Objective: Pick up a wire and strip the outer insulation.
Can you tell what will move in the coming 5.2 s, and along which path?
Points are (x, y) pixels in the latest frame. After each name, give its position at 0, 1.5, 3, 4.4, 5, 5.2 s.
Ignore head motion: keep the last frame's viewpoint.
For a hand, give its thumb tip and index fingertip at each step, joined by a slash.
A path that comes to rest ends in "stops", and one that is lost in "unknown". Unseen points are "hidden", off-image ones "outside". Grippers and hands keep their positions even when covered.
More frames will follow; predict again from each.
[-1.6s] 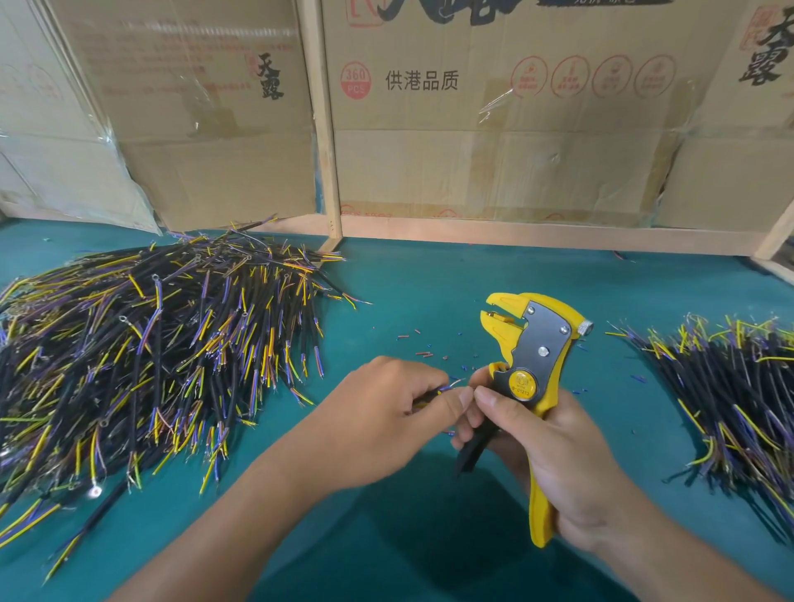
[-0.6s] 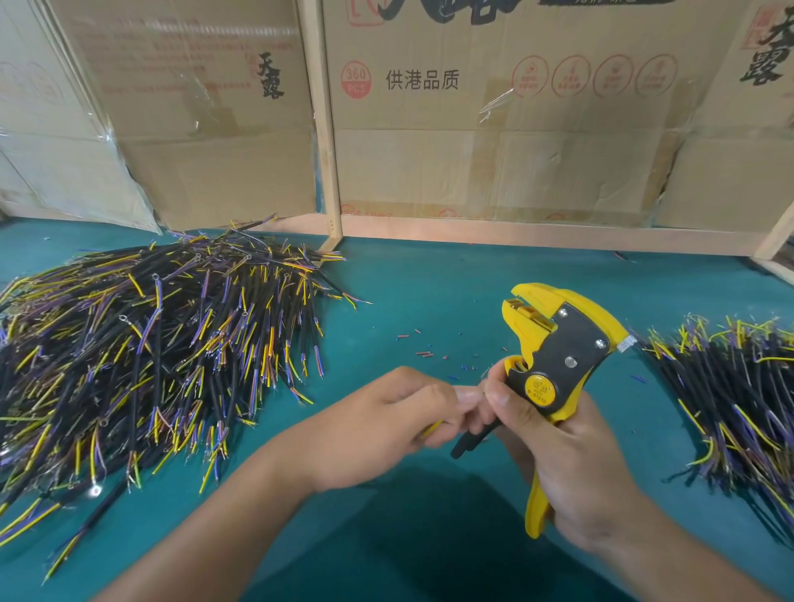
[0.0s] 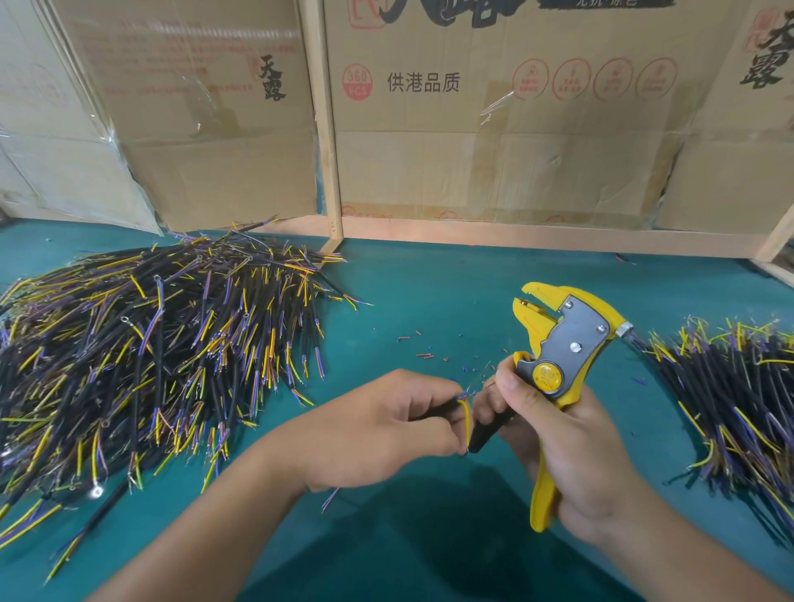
yellow and black wire stripper: (552, 367) (520, 396) (517, 383) stops
left hand: (452, 439)/(452, 453) (627, 277)/(613, 312) (312, 327)/(309, 328) (438, 354)/(438, 348) (436, 341)/(439, 326) (428, 337)/(436, 324)
right hand: (499, 374)/(497, 405) (473, 399)/(464, 410) (478, 406)/(471, 409) (474, 403)/(472, 411) stops

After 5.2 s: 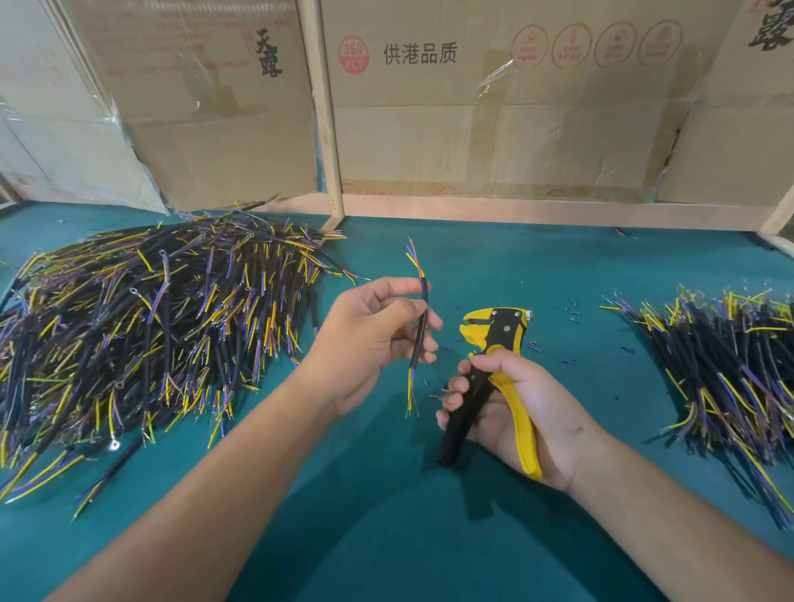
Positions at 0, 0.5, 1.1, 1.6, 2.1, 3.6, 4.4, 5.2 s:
black cable with yellow and purple cores: (421, 326) (429, 325) (414, 300) (419, 296) (423, 300) (408, 300) (415, 315) (405, 312)
left hand: (418, 305)/(425, 292) (424, 312)/(422, 292) (435, 301)/(427, 325) (419, 282)/(434, 284) (421, 293)/(438, 293) (424, 304)/(424, 284) (435, 315)/(435, 302) (419, 312)/(426, 302)
right hand: (463, 363)/(458, 374) (463, 365)/(459, 374) (462, 363)/(459, 373) (461, 363)/(459, 373) (461, 363)/(458, 373) (459, 362)/(456, 372) (462, 362)/(456, 373) (450, 382)/(442, 385)

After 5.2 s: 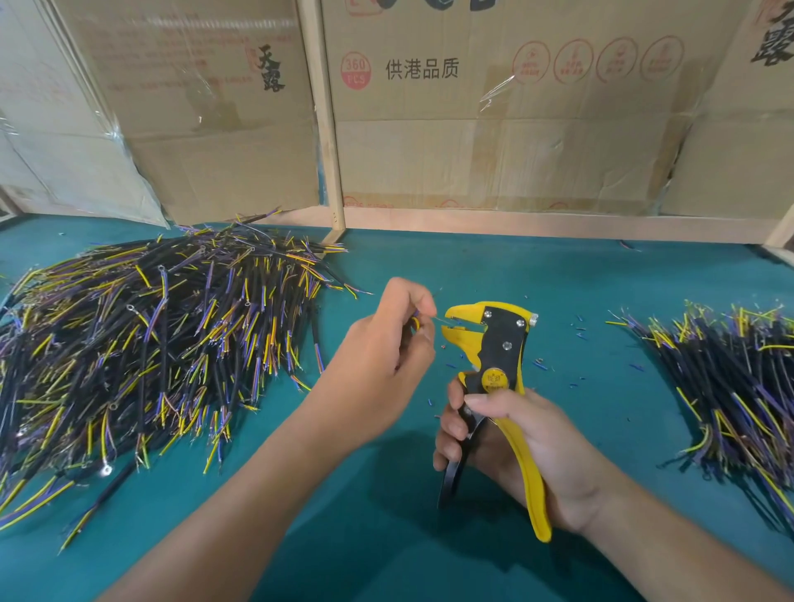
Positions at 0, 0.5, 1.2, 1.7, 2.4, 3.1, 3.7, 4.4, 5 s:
yellow and black wire stripper: (498, 369) (496, 374) (504, 372) (521, 354) (499, 367) (495, 371) (501, 372) (520, 355) (508, 360)
black cable with yellow and purple cores: (409, 331) (415, 339) (416, 341) (393, 328) (415, 339) (421, 339) (429, 338) (397, 327) (408, 346)
left hand: (424, 332)/(432, 322) (429, 338)/(433, 327) (434, 340)/(432, 329) (408, 323)/(415, 320) (420, 346)/(428, 346) (419, 321)/(434, 312) (423, 324)/(440, 305) (413, 358)/(420, 299) (428, 346)/(442, 345)
right hand: (457, 406)/(448, 408) (452, 410)/(448, 419) (457, 381)/(451, 419) (474, 358)/(462, 386) (464, 396)/(423, 403) (461, 402)/(423, 410) (462, 379)/(436, 421) (476, 357)/(439, 387) (470, 370)/(435, 394)

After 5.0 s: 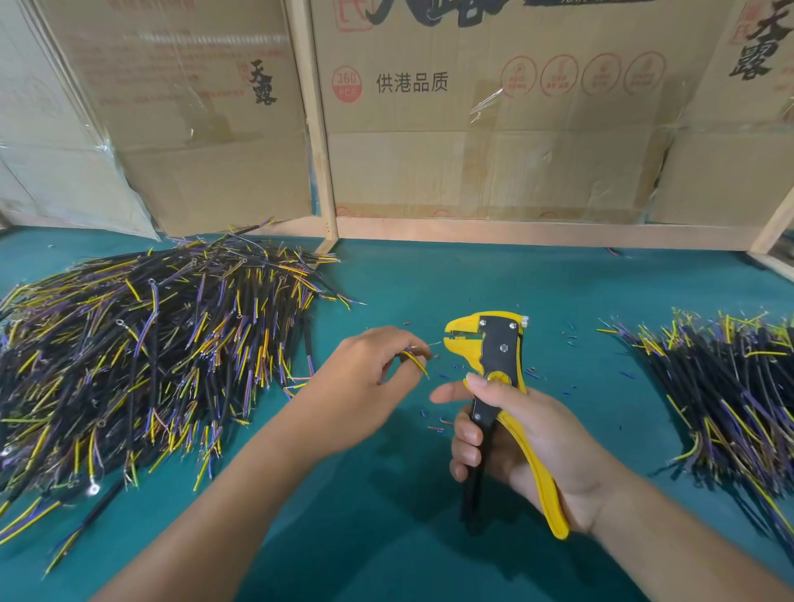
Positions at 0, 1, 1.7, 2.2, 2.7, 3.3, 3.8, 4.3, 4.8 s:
black cable with yellow and purple cores: (399, 357) (401, 361) (409, 373) (408, 365) (403, 358) (550, 321) hidden hidden hidden
black cable with yellow and purple cores: (306, 340) (306, 340) (306, 340) (306, 340) (306, 340) (306, 340) (306, 340) (306, 340) (342, 339)
left hand: (420, 357)/(434, 357) (452, 380)/(443, 358) (433, 388)/(451, 380) (435, 354)/(435, 388) (438, 366)/(443, 367) (568, 261)/(577, 304) unknown
right hand: (461, 382)/(427, 405) (462, 375)/(432, 403) (463, 377)/(430, 401) (465, 376)/(430, 404) (470, 375)/(436, 398) (467, 369)/(445, 399) unknown

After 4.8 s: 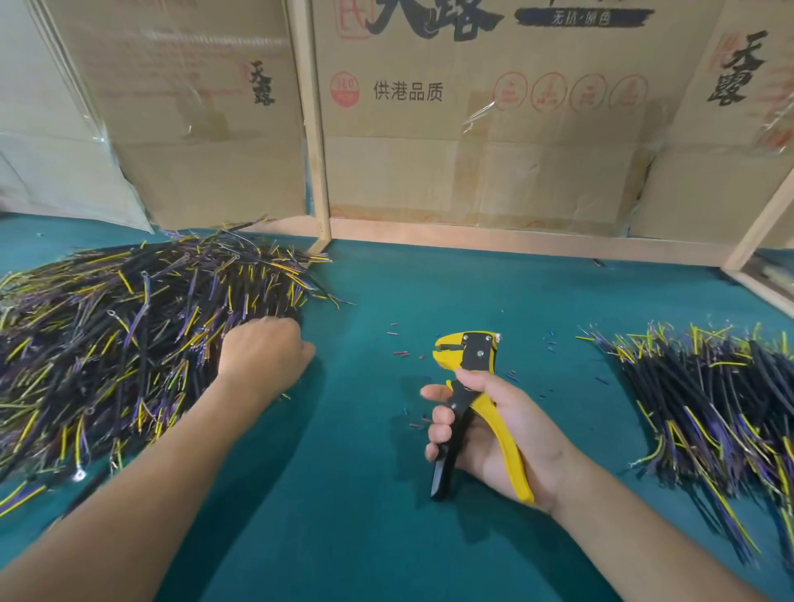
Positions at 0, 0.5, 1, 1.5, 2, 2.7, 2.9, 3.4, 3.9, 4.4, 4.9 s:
black cable with yellow and purple cores: (331, 337) (369, 338) (365, 341) (359, 334) (331, 334) (365, 322) (367, 326) (369, 336) (354, 354) (354, 348) (366, 354)
left hand: (299, 340)/(285, 349) (363, 346)/(362, 365) (381, 362)/(377, 352) (377, 348)/(368, 343) (349, 338)/(367, 343) (364, 316)/(377, 303) (368, 320)/(384, 292) (369, 338)/(389, 303) (378, 340)/(392, 339) (388, 337)/(378, 348) (389, 356)/(392, 348)

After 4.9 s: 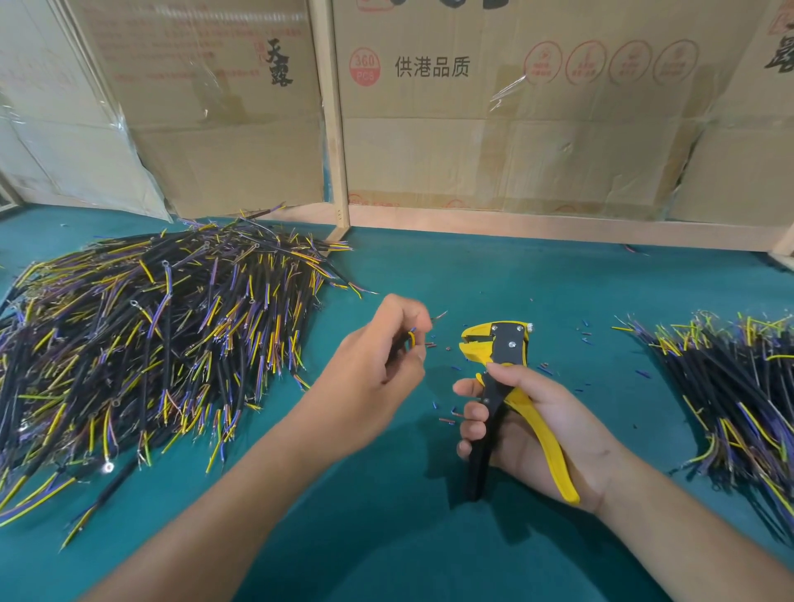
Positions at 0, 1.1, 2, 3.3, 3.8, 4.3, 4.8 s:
yellow and black wire stripper: (504, 365) (499, 369) (500, 377) (537, 354) (507, 368) (506, 376) (504, 376)
black cable with yellow and purple cores: (397, 346) (398, 347) (404, 356) (380, 331) (403, 352) stops
left hand: (420, 349)/(424, 340) (412, 353)/(429, 336) (427, 358)/(424, 338) (396, 335)/(403, 319) (411, 357)/(425, 361) (424, 367)/(432, 363) (424, 361)/(433, 359)
right hand: (479, 367)/(449, 392) (467, 381)/(439, 405) (467, 401)/(440, 423) (502, 353)/(487, 397) (481, 381)/(439, 406) (475, 395)/(440, 419) (474, 400)/(439, 420)

